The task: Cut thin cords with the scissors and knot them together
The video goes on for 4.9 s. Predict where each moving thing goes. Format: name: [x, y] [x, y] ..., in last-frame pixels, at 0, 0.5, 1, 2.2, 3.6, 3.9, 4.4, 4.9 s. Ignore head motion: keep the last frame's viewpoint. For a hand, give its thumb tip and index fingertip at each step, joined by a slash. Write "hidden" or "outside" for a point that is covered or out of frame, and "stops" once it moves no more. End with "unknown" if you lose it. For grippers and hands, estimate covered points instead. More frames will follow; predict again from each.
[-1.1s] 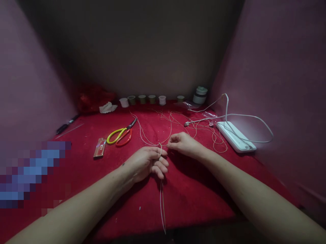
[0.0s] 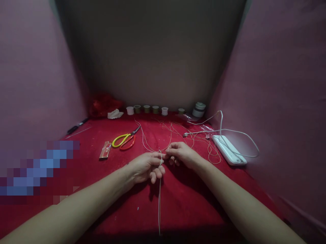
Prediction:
left hand: [163, 163]/[167, 159] [164, 163]/[168, 159] [165, 164]/[168, 159] [163, 164]/[165, 167] [165, 170]/[166, 175] [165, 170]/[166, 175] [165, 168]/[166, 173] [161, 159]/[163, 161]
right hand: [166, 152]/[168, 154] [165, 152]/[168, 153] [165, 151]/[168, 153] [165, 159]/[166, 162] [165, 160]/[166, 165] [165, 160]/[166, 165] [165, 160]/[166, 164] [165, 157]/[166, 160]

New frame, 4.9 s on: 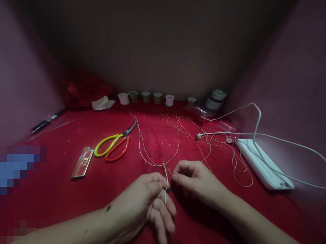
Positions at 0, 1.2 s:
right hand: [173, 178]/[175, 183] [176, 175]/[183, 177]

